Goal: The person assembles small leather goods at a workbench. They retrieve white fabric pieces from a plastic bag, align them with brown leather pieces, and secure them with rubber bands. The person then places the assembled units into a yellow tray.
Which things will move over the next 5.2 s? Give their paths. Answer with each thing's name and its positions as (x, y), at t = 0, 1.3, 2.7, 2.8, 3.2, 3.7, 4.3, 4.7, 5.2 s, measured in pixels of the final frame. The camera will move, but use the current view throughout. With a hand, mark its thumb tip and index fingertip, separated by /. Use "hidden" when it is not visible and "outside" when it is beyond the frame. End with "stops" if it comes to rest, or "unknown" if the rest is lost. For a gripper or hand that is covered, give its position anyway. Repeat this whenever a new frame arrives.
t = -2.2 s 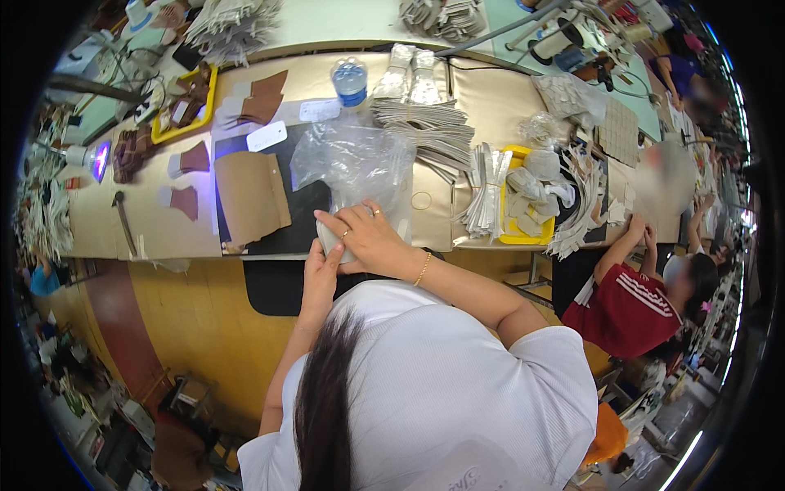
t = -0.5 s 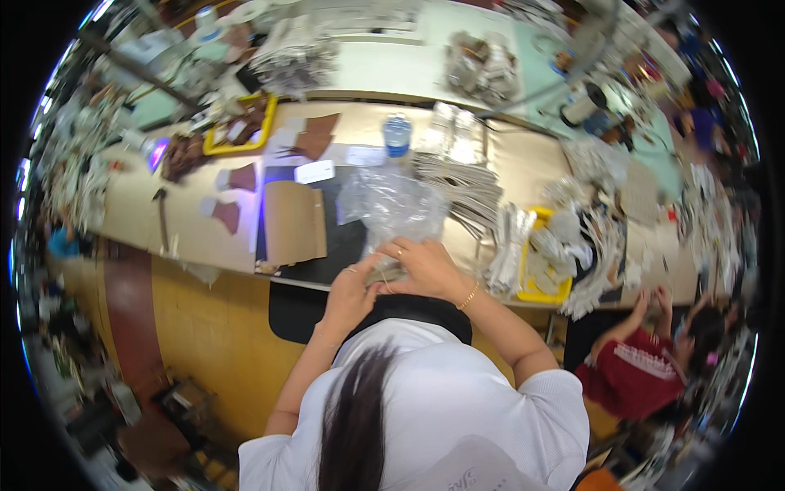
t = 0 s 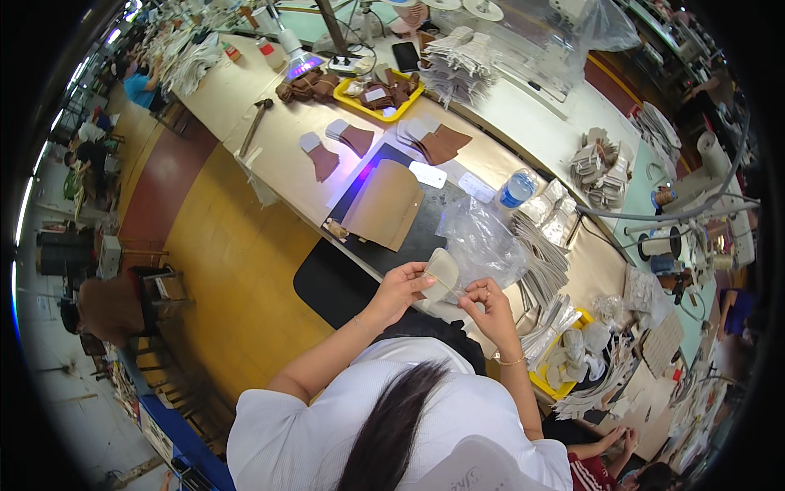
small stack of white fabric pieces: (440, 274) (437, 271) (422, 246) stops
clear plastic bag: (478, 239) (478, 239) (402, 204) (376, 206) (374, 295) (398, 304) (391, 317) (411, 325) (424, 329)
clear plastic bag: hidden hidden (469, 261) (469, 261) (469, 261) (467, 279) (470, 286) (497, 309) (489, 320)
left hand: (432, 278)/(434, 268) (429, 278)/(426, 260) (374, 194)/(374, 180) (351, 188)/(346, 168) (402, 259)/(400, 249) (449, 254)/(435, 252) (434, 293)/(442, 276) (485, 351)/(504, 329) (502, 383)/(514, 362)
right hand: (460, 302)/(465, 302) (474, 275)/(489, 260) (506, 274)/(510, 271) (497, 274)/(506, 274) (478, 276)/(475, 264) (466, 322)/(459, 315) (532, 307)/(530, 289) (474, 311)/(483, 289) (465, 303)/(484, 287)

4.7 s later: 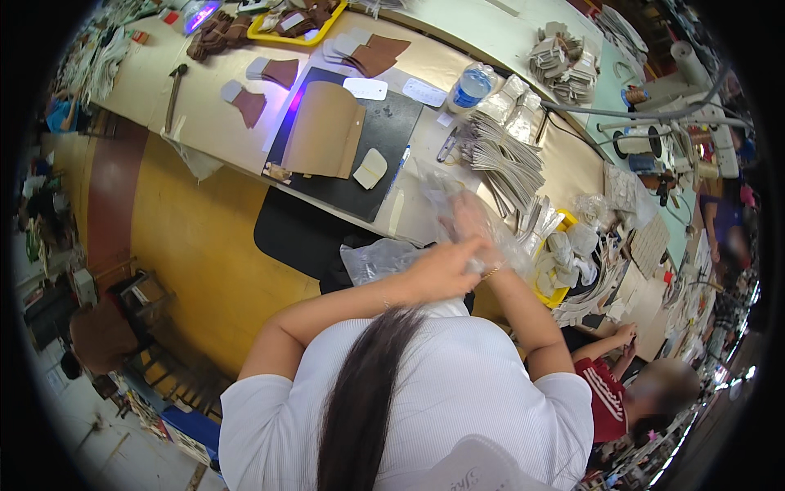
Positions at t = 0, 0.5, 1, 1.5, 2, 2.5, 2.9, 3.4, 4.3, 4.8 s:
clear plastic bag: (378, 260) (394, 261) (314, 242) (344, 242) (289, 239) (265, 247) (310, 213) (297, 185) (339, 208) (309, 210)
clear plastic bag: (472, 223) (465, 235) (474, 256) (449, 219) (373, 214) (347, 240) (321, 228) (337, 203) (340, 208) (310, 210)
loose bunch of white fabric pieces: hidden hidden (453, 219) (491, 229) (454, 164) (432, 165) stops
small white label with red writing: hidden hidden (438, 219) (439, 189) (439, 159) (419, 145) stops
left hand: (468, 273)/(484, 245) (494, 307)/(502, 281) (410, 225)/(397, 210) (387, 205)/(383, 197) (288, 198)/(289, 191) (284, 236)/(280, 226) (283, 183)/(289, 158) (254, 172)/(239, 145) (377, 250)/(320, 182) (307, 204)/(311, 186)
right hand: (446, 227)/(452, 202) (435, 219)/(452, 199) (440, 226)/(447, 207) (466, 239)/(477, 210) (441, 164)/(454, 157) (421, 187)/(446, 144) (318, 292)/(342, 161) (347, 219)/(342, 186) (334, 183)/(340, 156) (361, 237)/(356, 178)

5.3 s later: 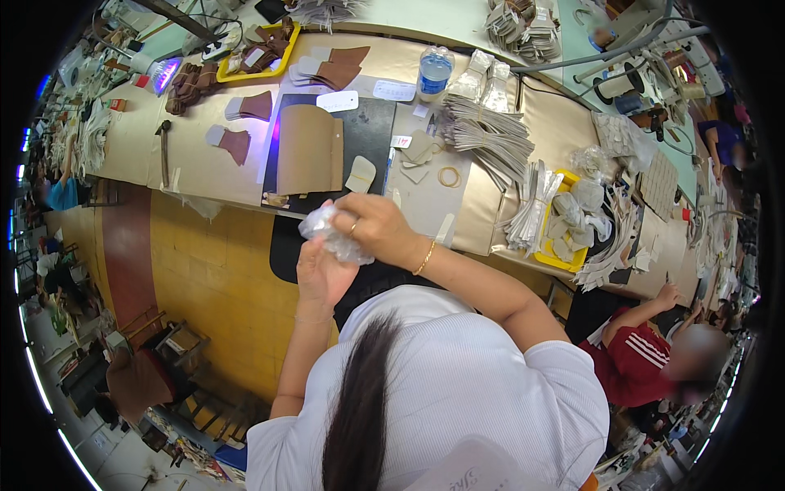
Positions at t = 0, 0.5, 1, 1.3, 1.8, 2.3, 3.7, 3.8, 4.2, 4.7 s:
clear plastic bag: (331, 233) (296, 251) (353, 232) (357, 218) (344, 208) (356, 251) (378, 230) (382, 223) (343, 218) (396, 274)
clear plastic bag: (331, 233) (296, 251) (353, 232) (357, 218) (344, 208) (356, 251) (378, 230) (382, 223) (343, 218) (396, 274)
thin rubber band: hidden hidden hidden hidden hidden hidden (423, 185) (396, 214) (377, 215) (401, 264)
left hand: (317, 230)/(334, 204) (297, 258)/(296, 223) (349, 243)/(337, 212) (367, 244)/(337, 197) (343, 208)/(334, 191) (374, 254)/(369, 241) (384, 233)/(360, 210) (390, 232)/(366, 205) (352, 227)/(336, 206) (401, 286)/(391, 251)
right hand: (343, 231)/(338, 218) (342, 266)/(326, 220) (357, 230)/(355, 215) (361, 217)/(352, 206) (353, 201)/(347, 192) (358, 237)/(373, 236) (425, 186)/(428, 175) (405, 217)/(407, 195) (434, 214)/(434, 212) (392, 286)/(400, 245)

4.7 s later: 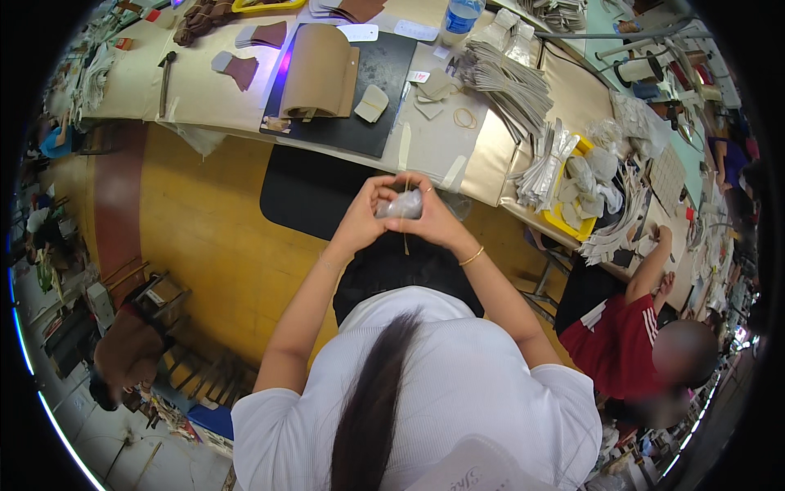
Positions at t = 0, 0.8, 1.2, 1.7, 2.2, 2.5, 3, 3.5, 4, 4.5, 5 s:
clear plastic bag: (400, 206) (444, 218) hidden hidden hidden hidden hidden hidden hidden hidden hidden
clear plastic bag: (400, 206) (444, 218) hidden hidden hidden hidden hidden hidden hidden hidden hidden
loose bunch of white fabric pieces: (434, 92) (434, 92) (434, 92) (426, 97) (422, 116) (422, 118) (413, 126) (412, 114) (418, 117) (414, 100) (426, 100)
small white label with red writing: (418, 76) (418, 76) (418, 76) (418, 76) (420, 95) (419, 96) (420, 71) stops
left hand: (403, 221)/(396, 182) (399, 217)/(404, 211) (405, 219)/(410, 210) (423, 143)/(412, 134) (416, 114)/(417, 116) (422, 123)/(418, 120) (408, 129)/(413, 120) (403, 118)/(420, 104) (418, 124)/(423, 113) (413, 110)/(406, 96) (414, 104)/(420, 98)
right hand: (394, 218)/(407, 176) (455, 217)/(449, 212) (431, 183)/(433, 186) (429, 90)/(432, 68) (426, 116)/(435, 112) (421, 110)/(436, 116) (415, 98)/(424, 100) (415, 125)/(424, 101) (433, 109)/(440, 105) (430, 106)/(434, 108) (430, 102)/(438, 108)

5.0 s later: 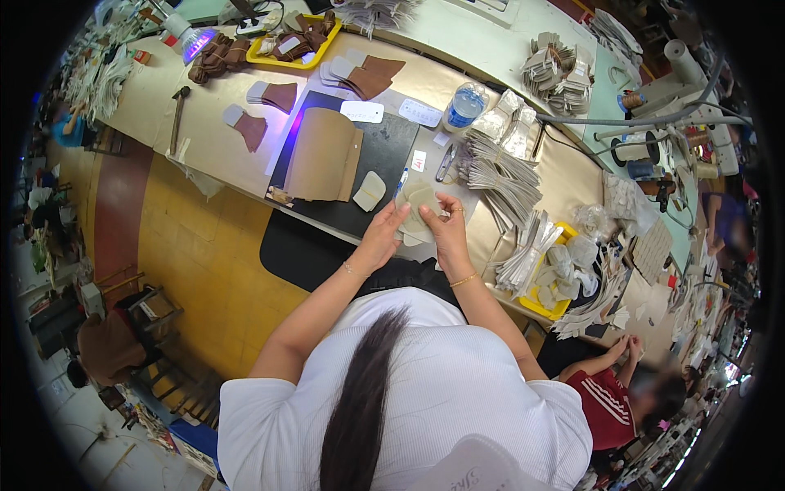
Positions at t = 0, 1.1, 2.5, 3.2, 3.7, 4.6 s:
loose bunch of white fabric pieces: (418, 210) (407, 230) (411, 209) (424, 205) (409, 199) (471, 176)
left hand: (408, 207)/(415, 195) (409, 232)/(414, 210) (405, 212)/(409, 195) (414, 211)/(412, 176) (408, 207)/(409, 177) (399, 178)/(391, 156)
right hand: (423, 203)/(430, 205) (435, 192)/(440, 177) (467, 185)/(474, 176) (437, 204)/(442, 174) (461, 178)/(466, 166) (481, 174)/(470, 161)

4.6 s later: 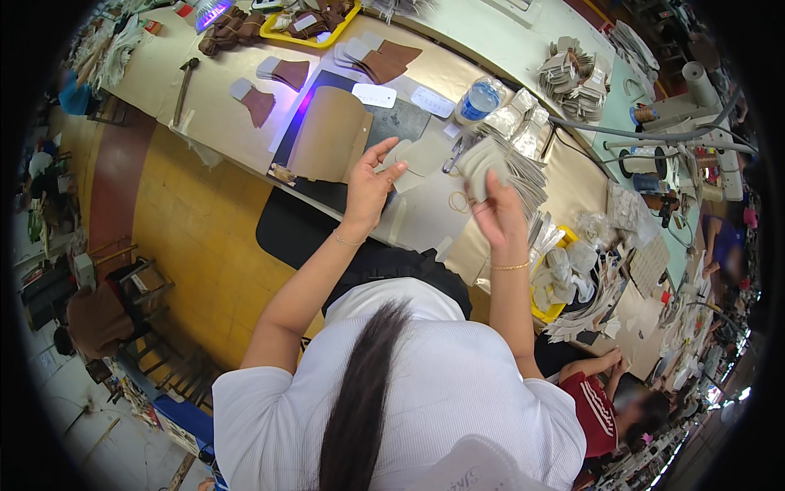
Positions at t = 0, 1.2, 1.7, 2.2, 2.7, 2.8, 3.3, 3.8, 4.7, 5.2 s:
loose bunch of white fabric pieces: (481, 169) (397, 201) (405, 223) (396, 240) (392, 254) (392, 255) (374, 233) (313, 186) (311, 164) (311, 165)
brown leather bundle with white fabric tip: hidden hidden hidden hidden hidden hidden hidden (310, 7) (328, 1) outside
left hand: (407, 165)/(400, 142) (383, 176)/(419, 194) (395, 219)/(421, 193) (393, 237)/(410, 212) (384, 269)/(393, 219) (380, 261)/(392, 217) (365, 222)/(386, 198) (306, 178)/(320, 161) (306, 153)/(321, 140) (305, 156)/(315, 141)
right hand: (491, 168)/(480, 154) (409, 218)/(398, 160) (413, 224)/(415, 165) (406, 260)/(394, 202) (406, 251)/(394, 203) (405, 251)/(394, 210) (381, 261)/(370, 209) (336, 61)/(335, 54) (338, 2)/(342, 3) outside

